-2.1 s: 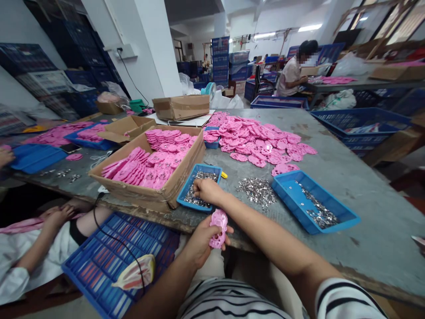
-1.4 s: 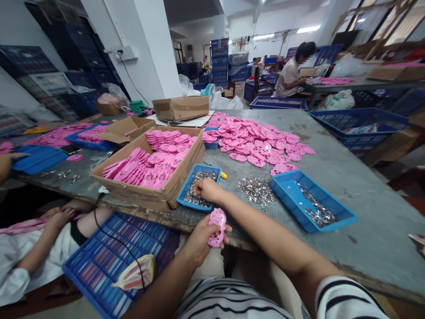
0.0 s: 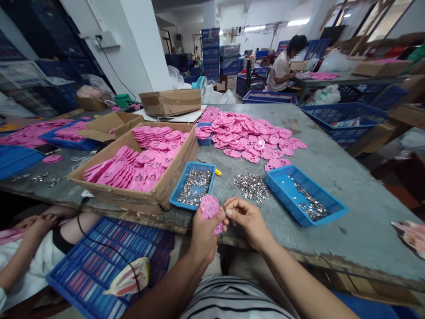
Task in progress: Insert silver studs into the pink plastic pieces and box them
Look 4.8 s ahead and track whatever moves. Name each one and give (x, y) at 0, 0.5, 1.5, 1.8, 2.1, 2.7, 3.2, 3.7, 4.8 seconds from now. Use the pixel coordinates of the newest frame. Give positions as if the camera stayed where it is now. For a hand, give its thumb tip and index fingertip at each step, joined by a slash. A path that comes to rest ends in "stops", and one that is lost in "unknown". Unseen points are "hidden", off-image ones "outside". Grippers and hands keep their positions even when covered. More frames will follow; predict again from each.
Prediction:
pink plastic piece: (211, 212) (213, 211) (217, 209) (216, 214) (216, 215) (217, 214) (215, 213) (181, 218) (170, 214)
left hand: (229, 209)/(218, 207) (230, 216)/(217, 209) (223, 216)/(216, 193) (227, 227)/(216, 203) (227, 228)/(215, 204) (224, 225)/(217, 196) (223, 224)/(215, 198) (179, 221)/(181, 198) (164, 214)/(171, 196)
right hand: (224, 210)/(228, 213) (224, 210)/(229, 219) (225, 210)/(230, 217) (225, 212)/(228, 219) (226, 211)/(228, 217) (227, 214)/(229, 219) (224, 212)/(228, 215) (194, 196)/(190, 194) (189, 187)/(187, 188)

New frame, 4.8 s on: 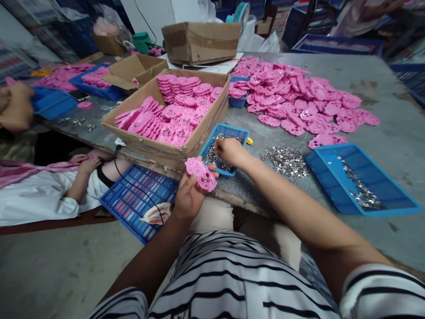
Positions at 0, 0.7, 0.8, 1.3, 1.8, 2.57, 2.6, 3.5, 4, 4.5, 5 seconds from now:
pink plastic piece: (201, 174) (205, 170) (211, 170) (225, 169) (228, 170) (238, 177) stops
silver stud: hidden (223, 158) (227, 161) (239, 170) (246, 170) (242, 180) (242, 180) (242, 180) hidden hidden hidden
left hand: (197, 172)/(200, 156) (211, 168)/(210, 156) (223, 169)/(217, 157) (245, 173)/(232, 159) (248, 168)/(234, 159) (224, 151)/(249, 159) (224, 151)/(249, 159) (225, 154)/(246, 158) (248, 168)/(246, 164) (247, 187)/(246, 165) (251, 187)/(245, 166)
right hand: (217, 151)/(214, 152) (220, 155)/(225, 157) (226, 159)/(228, 161) (239, 170)/(240, 169) (246, 170)/(249, 176) (241, 179)/(246, 187) (241, 179)/(246, 187) (240, 179)/(245, 185) (254, 173)/(259, 173) (275, 173)/(280, 176) (280, 176)/(284, 179)

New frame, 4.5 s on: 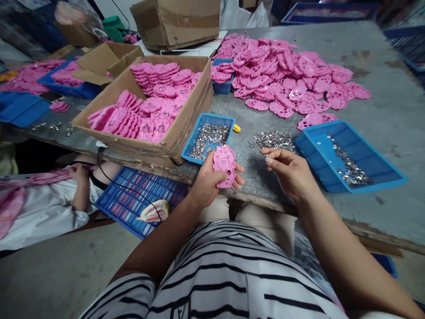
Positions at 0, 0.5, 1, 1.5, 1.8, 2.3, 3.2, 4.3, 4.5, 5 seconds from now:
pink plastic piece: (224, 166) (223, 165) (223, 164) (223, 166) (229, 174) (230, 173) (237, 175) (247, 169) (248, 171) (247, 173)
silver stud: hidden hidden hidden hidden hidden hidden (282, 168) (261, 181) (259, 184) (257, 184)
left hand: (231, 178)/(230, 155) (235, 177)/(229, 156) (237, 174)/(229, 156) (237, 177)/(228, 154) (242, 181)/(237, 163) (242, 178)/(237, 169) (251, 181)/(243, 174) (267, 184)/(251, 166) (262, 188)/(252, 166) (257, 189)/(251, 167)
right hand: (262, 160)/(267, 162) (266, 162)/(272, 164) (276, 163)/(282, 166) (285, 160)/(285, 160) (276, 160)/(274, 161) (287, 161)/(281, 161) (279, 168)/(280, 172) (260, 181)/(262, 184) (255, 184)/(258, 186) (257, 183)/(260, 187)

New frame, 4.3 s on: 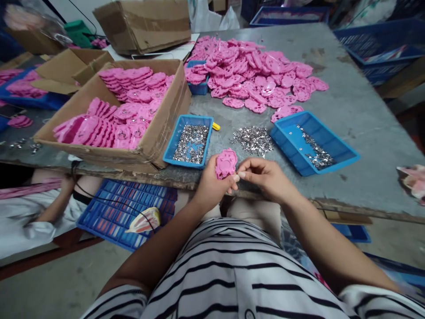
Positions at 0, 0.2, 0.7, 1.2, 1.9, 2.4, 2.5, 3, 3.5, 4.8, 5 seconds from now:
pink plastic piece: (226, 164) (228, 166) (227, 168) (218, 164) (218, 169) (218, 169) (218, 169) (219, 163) (226, 171) (224, 166) (228, 166)
silver stud: (238, 174) (238, 177) (236, 178) (234, 166) (229, 167) (228, 166) (228, 167) hidden hidden hidden hidden
left hand: (244, 175)/(230, 161) (242, 180)/(231, 160) (238, 182)/(230, 161) (230, 177)/(219, 153) (235, 181)/(218, 160) (234, 181)/(219, 160) (234, 180)/(219, 160) (228, 171)/(220, 150) (230, 176)/(228, 160) (243, 168)/(229, 157) (247, 167)/(233, 156)
right hand: (236, 173)/(240, 176) (234, 177)/(239, 179) (236, 176)/(240, 179) (232, 164)/(235, 171) (228, 167)/(232, 173) (227, 166)/(231, 172) (226, 166)/(231, 171) (246, 154)/(248, 153) (296, 137)/(289, 134) (246, 160)/(250, 166) (243, 162)/(246, 167)

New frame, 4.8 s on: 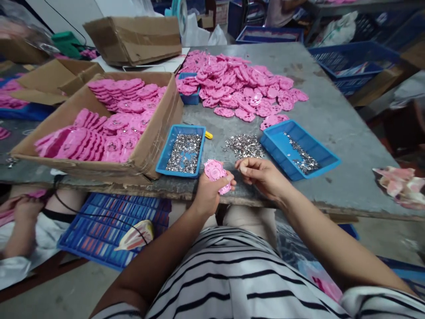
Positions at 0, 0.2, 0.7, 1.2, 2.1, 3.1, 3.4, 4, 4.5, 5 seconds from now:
pink plastic piece: (218, 175) (221, 174) (218, 175) (220, 176) (224, 177) stops
silver stud: (237, 166) (235, 171) (233, 175) (235, 173) (233, 173) (230, 180) (231, 180) (231, 178) (230, 179) hidden
right hand: (239, 169)/(242, 173) (236, 171)/(239, 175) (235, 176)/(231, 179) (232, 174)/(235, 175) (231, 175)/(235, 181) (228, 180)/(238, 190) (229, 180)/(239, 190) (230, 178)/(238, 186) (230, 179)/(237, 186) (230, 177)/(231, 181)

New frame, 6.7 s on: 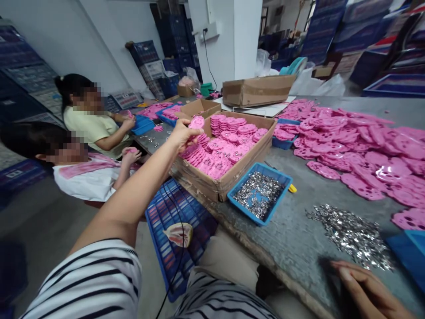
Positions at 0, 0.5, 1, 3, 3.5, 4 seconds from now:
heap of pink plastic pieces: (359, 151) (359, 151) (359, 151) (337, 159) (340, 158) (342, 158)
left hand: (206, 131)/(191, 122) (194, 150)/(188, 144) (194, 150)/(187, 140) (284, 259)/(300, 262) (285, 264)/(302, 264) (286, 263)/(299, 262)

